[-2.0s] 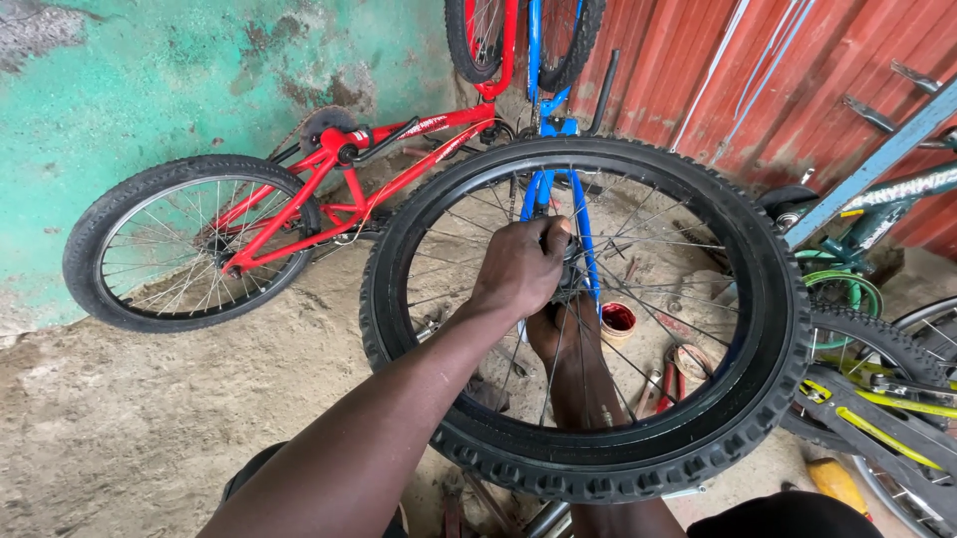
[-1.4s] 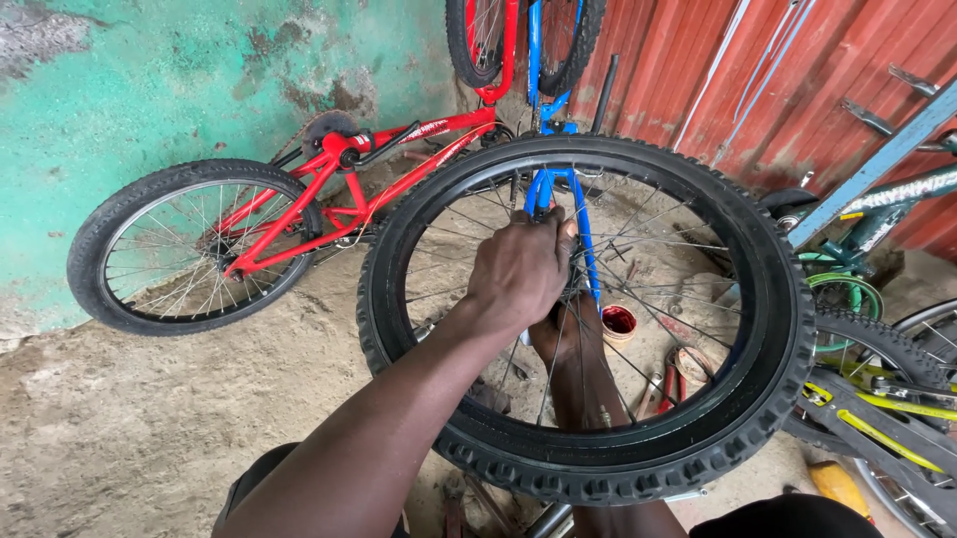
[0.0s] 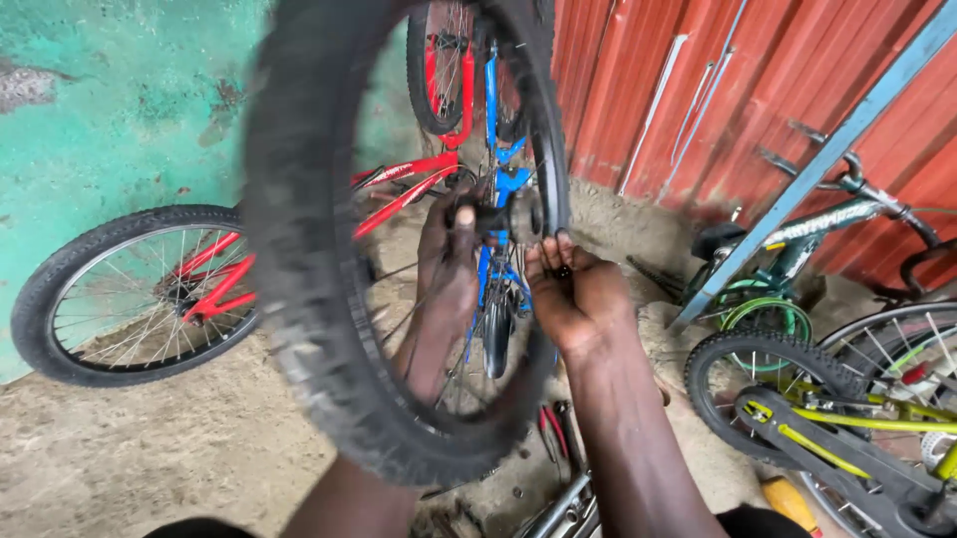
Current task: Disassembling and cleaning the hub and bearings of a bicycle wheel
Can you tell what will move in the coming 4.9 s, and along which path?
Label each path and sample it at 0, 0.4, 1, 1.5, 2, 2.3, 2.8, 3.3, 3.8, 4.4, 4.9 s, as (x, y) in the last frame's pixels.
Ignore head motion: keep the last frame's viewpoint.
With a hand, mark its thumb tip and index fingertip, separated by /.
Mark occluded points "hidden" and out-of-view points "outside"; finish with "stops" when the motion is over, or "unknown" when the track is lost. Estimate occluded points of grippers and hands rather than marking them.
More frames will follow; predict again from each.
black spoked bicycle wheel with knobby tire: (411, 224) (491, 327) (474, 354) (480, 358) (470, 349) stops
bunch of small ball bearings: (561, 273) (574, 304) (562, 335) hidden hidden hidden hidden hidden hidden hidden hidden
left hand: (468, 211)/(472, 190) (473, 299)/(482, 291) (476, 322)/(481, 317) (486, 327)/(490, 329) (469, 341)/(477, 328) (481, 328)/(491, 311) (483, 330)/(492, 319) (478, 331)/(487, 320) (470, 326)/(490, 317) (477, 325)/(486, 319) (470, 333)/(482, 319)
right hand: (571, 255)/(566, 244) (582, 272)/(561, 270) (594, 295)/(545, 310) (510, 360)/(525, 366) (504, 325)/(524, 349) (511, 316)/(526, 344) (508, 320)/(528, 349) stops

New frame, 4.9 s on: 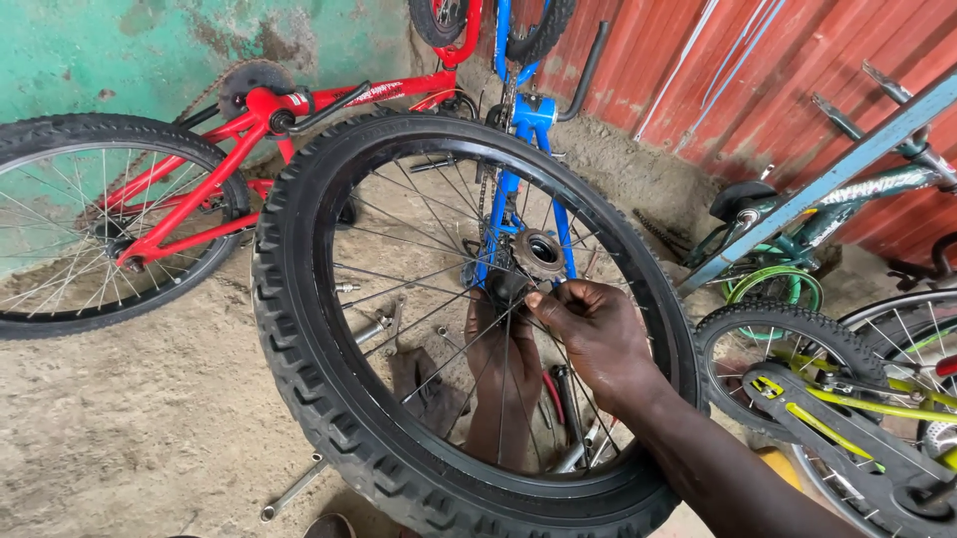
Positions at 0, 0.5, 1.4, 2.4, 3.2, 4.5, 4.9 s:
black spoked bicycle wheel with knobby tire: (483, 320) (479, 319) (435, 307) (537, 215) (514, 249) stops
left hand: (478, 298)/(492, 282) (475, 293)/(489, 281) (486, 298)/(517, 293) (493, 204)/(465, 204) (525, 266)/(497, 245) (471, 360)/(500, 331) (480, 359)/(491, 328)
right hand: (531, 298)/(555, 331) (525, 298)/(553, 333) (505, 283)/(521, 321) (799, 193)/(788, 194) (718, 207)/(683, 211) (534, 382)/(525, 375) (544, 357)/(522, 360)

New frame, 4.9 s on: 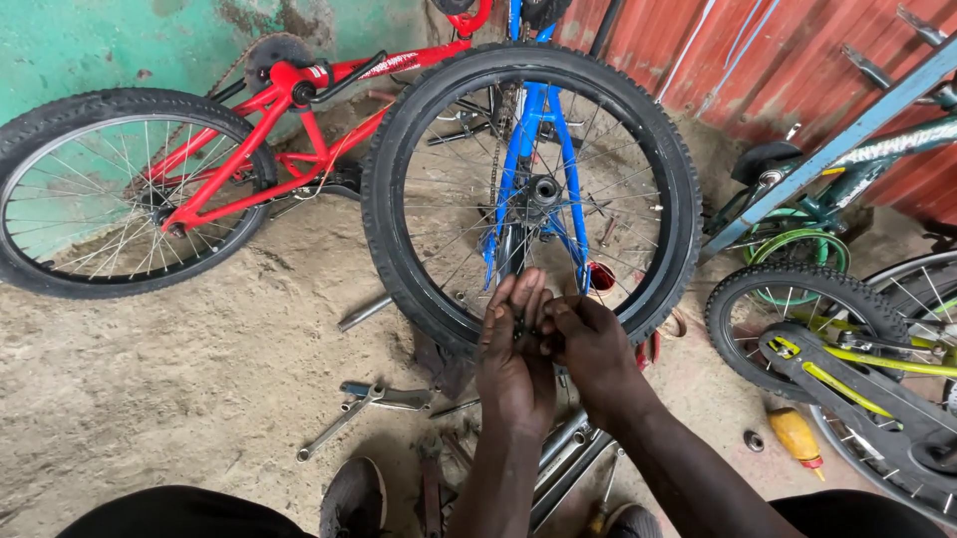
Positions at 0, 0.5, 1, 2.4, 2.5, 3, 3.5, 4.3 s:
bunch of small ball bearings: hidden hidden hidden (550, 338) (551, 334) (549, 327) (520, 393) hidden
small dark hub cone nut: (520, 330) hidden hidden hidden (513, 296) (464, 305) (405, 334) hidden
left hand: (500, 307)/(510, 280) (529, 303)/(553, 275) (553, 304)/(585, 276) (531, 301)/(546, 278) (505, 296)/(527, 266) (452, 300)/(465, 273) (390, 321)/(397, 314) (437, 418)/(440, 414)
right hand: (560, 308)/(539, 312) (555, 303)/(528, 324) (560, 315)/(526, 320) (563, 302)/(534, 303) (568, 305)/(542, 304) (568, 306)/(539, 295) (513, 347)/(502, 377) (488, 431)/(473, 438)

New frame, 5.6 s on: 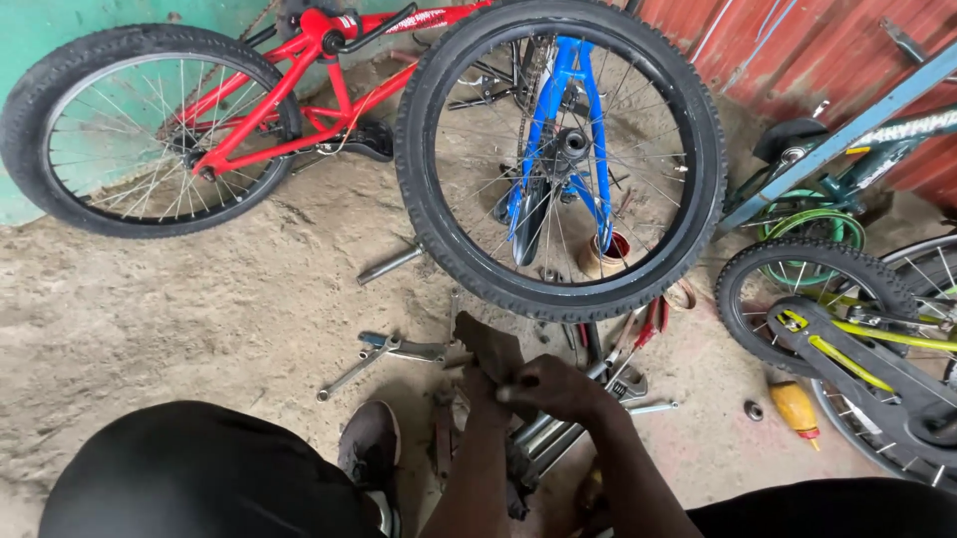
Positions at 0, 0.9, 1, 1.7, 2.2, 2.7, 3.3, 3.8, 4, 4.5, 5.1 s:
dark greasy rag: (489, 351) (487, 329) (494, 331) (495, 365) (499, 361) (499, 323) (491, 333) (491, 326) (503, 326) (502, 328) (518, 332)
left hand: (486, 359)/(494, 362) (492, 346)/(499, 340) (493, 338)/(502, 341) (498, 348)/(506, 341) (490, 358)/(508, 347) (477, 339)/(497, 327) (477, 350)/(502, 322) (478, 352)/(497, 324) (487, 348)/(504, 340) (482, 326)/(501, 315) (495, 339)/(518, 330)
right hand: (508, 379)/(536, 402) (501, 366)/(505, 369) (494, 375)/(500, 378) (521, 364)/(504, 360) (525, 361)/(511, 353) (483, 369)/(500, 333) (463, 379)/(490, 348) (473, 364)/(498, 336) (484, 360)/(497, 344) (517, 351)/(520, 338) (544, 347)/(542, 351)

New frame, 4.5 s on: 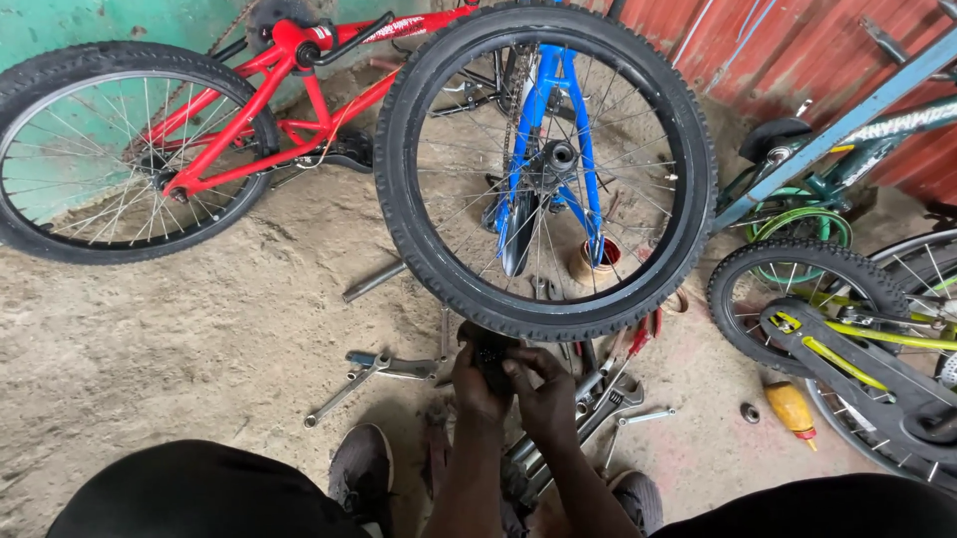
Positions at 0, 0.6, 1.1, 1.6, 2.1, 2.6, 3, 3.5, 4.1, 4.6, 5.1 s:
dark greasy rag: (489, 354) (506, 358) (503, 361) (506, 361) (513, 357) (513, 355) (513, 360) (505, 347) (500, 352) (507, 348) (509, 351)
left hand: (471, 344)/(490, 332) (484, 357)/(507, 346) (490, 357)/(505, 353) (493, 356)/(520, 353) (504, 345)/(508, 347) (507, 332)/(520, 333) (502, 341)/(515, 338) (500, 337)/(513, 334) (504, 352)/(513, 349) (521, 347)/(527, 347) (513, 350)/(520, 350)
right hand: (507, 372)/(509, 357) (534, 365)/(532, 368) (510, 386)/(532, 360) (524, 376)/(528, 359) (510, 366)/(511, 346) (520, 352)/(533, 351) (617, 322)/(615, 321) (502, 356)/(513, 348) (508, 370)/(508, 358) (517, 366)/(525, 364) (521, 366)/(524, 356)

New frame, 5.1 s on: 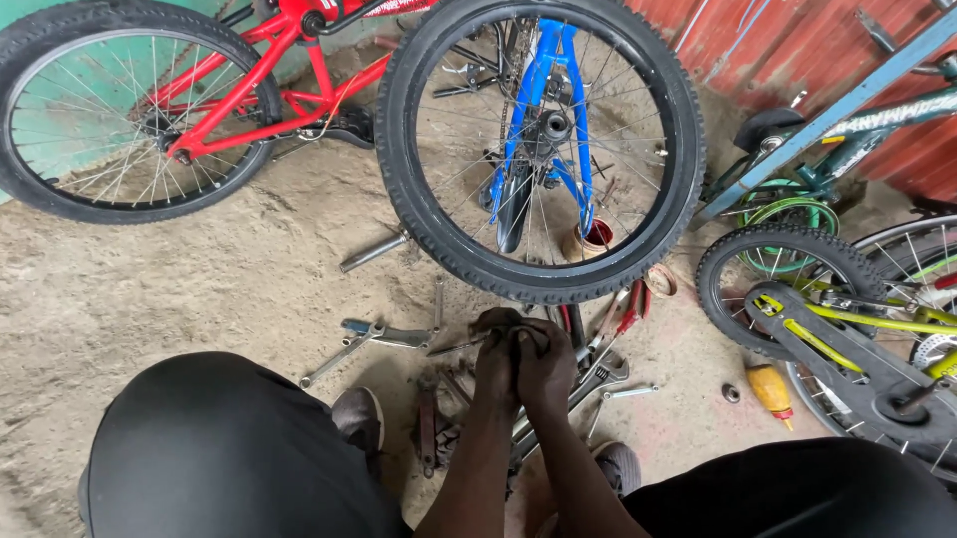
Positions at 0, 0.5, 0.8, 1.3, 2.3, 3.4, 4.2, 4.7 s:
dark greasy rag: (508, 326) (515, 322) (497, 320) (498, 328) (512, 331) (505, 356) (524, 327) (522, 276)
left hand: (513, 326)/(519, 326) (508, 325)/(515, 332) (528, 333)/(520, 324) (456, 313)/(489, 305) (488, 325)/(495, 322) (501, 334)/(504, 325) (511, 297)/(522, 294) (499, 275)/(497, 276)
right hand: (520, 339)/(523, 330) (502, 347)/(512, 353) (485, 366)/(502, 326) (520, 345)/(513, 354) (520, 333)/(505, 339) (545, 344)/(528, 340) (544, 303)/(535, 306) (543, 229)/(533, 233)

